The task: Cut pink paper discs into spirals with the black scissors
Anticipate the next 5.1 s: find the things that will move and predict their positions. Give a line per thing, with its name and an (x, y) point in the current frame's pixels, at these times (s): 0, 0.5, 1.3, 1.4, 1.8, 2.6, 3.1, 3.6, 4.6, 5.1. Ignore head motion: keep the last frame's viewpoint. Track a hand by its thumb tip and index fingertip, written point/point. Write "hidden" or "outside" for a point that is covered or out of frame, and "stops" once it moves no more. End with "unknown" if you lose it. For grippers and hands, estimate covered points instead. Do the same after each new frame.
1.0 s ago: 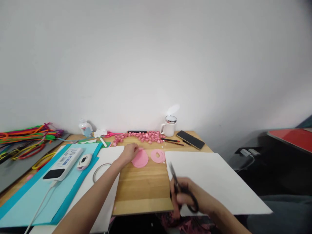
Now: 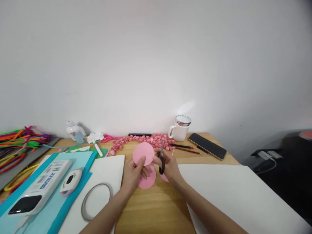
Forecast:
pink paper disc: (143, 154) (134, 152) (135, 155) (134, 155) (135, 156) (138, 161) (138, 161) (140, 160) (142, 158) (143, 156)
black scissors: (162, 158) (158, 171) (156, 177) (154, 177) (153, 177) (154, 178) (154, 176) (156, 176) stops
left hand: (145, 156)/(147, 167) (133, 155)/(139, 173) (140, 160)/(142, 174) (140, 160)/(142, 174) (139, 161)/(142, 175) (144, 164)/(141, 165) (144, 163)/(142, 165) (149, 164)/(144, 165) unknown
right hand: (153, 160)/(154, 155) (151, 176)/(149, 171) (146, 184)/(149, 176) (145, 185)/(150, 177) (143, 186)/(149, 178) (146, 186)/(150, 179) (145, 184)/(148, 180) (147, 184)/(150, 175) (146, 180)/(151, 177) (146, 183)/(152, 175)

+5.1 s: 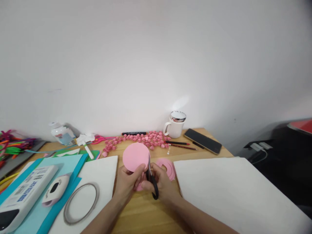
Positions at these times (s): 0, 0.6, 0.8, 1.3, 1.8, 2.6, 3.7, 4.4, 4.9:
right hand: (139, 186)/(145, 177) (141, 183)/(147, 176) (141, 183)/(147, 177) (140, 184)/(146, 177) (141, 182)/(148, 175) (142, 180)/(147, 176) (144, 177)/(148, 172) (141, 182)/(146, 177) (142, 180)/(148, 173)

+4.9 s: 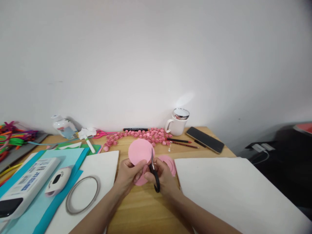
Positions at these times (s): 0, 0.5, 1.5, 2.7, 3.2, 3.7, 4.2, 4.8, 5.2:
left hand: (146, 161)/(139, 175) (144, 159)/(138, 172) (145, 159)/(142, 167) (145, 161)/(142, 171) (146, 163)/(144, 169) (146, 162)/(141, 172) (144, 159)/(143, 170) (146, 161)/(139, 173) (145, 161)/(139, 171)

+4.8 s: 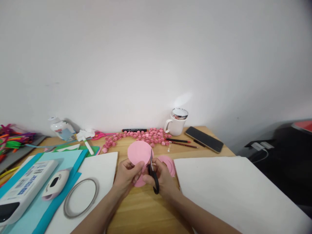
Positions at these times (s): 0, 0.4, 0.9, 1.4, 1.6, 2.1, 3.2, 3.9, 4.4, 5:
left hand: (145, 162)/(138, 174) (144, 162)/(138, 172) (141, 159)/(138, 166) (143, 160)/(138, 174) (144, 161)/(137, 175) (144, 160)/(136, 175) (145, 162)/(139, 177) (144, 162)/(138, 175) (142, 158)/(138, 173) (146, 163)/(139, 177)

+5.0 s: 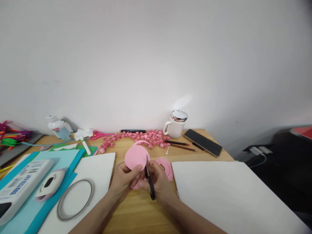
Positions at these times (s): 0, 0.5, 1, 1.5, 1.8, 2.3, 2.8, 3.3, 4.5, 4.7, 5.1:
left hand: (143, 166)/(136, 180) (143, 165)/(135, 180) (140, 162)/(135, 174) (142, 164)/(136, 175) (142, 164)/(137, 174) (141, 163)/(136, 172) (139, 161)/(137, 172) (142, 165)/(138, 175) (140, 161)/(136, 173) (141, 163)/(135, 174) (141, 164)/(134, 176)

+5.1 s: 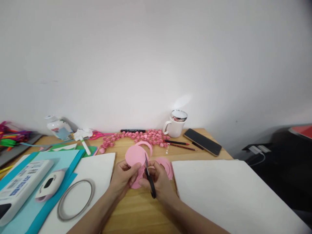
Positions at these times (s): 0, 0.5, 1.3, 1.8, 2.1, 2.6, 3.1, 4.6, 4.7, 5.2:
left hand: (141, 163)/(134, 176) (138, 161)/(135, 169) (141, 163)/(136, 172) (139, 162)/(135, 171) (138, 160)/(135, 170) (142, 163)/(135, 177) (141, 163)/(135, 173) stops
right hand: (137, 183)/(146, 170) (138, 181)/(146, 174) (137, 184)/(146, 171) (137, 182)/(146, 174) (136, 184)/(145, 176) (137, 186)/(145, 172) (138, 184)/(144, 174) (138, 184)/(145, 173) (138, 183)/(144, 174) (135, 189)/(142, 178)

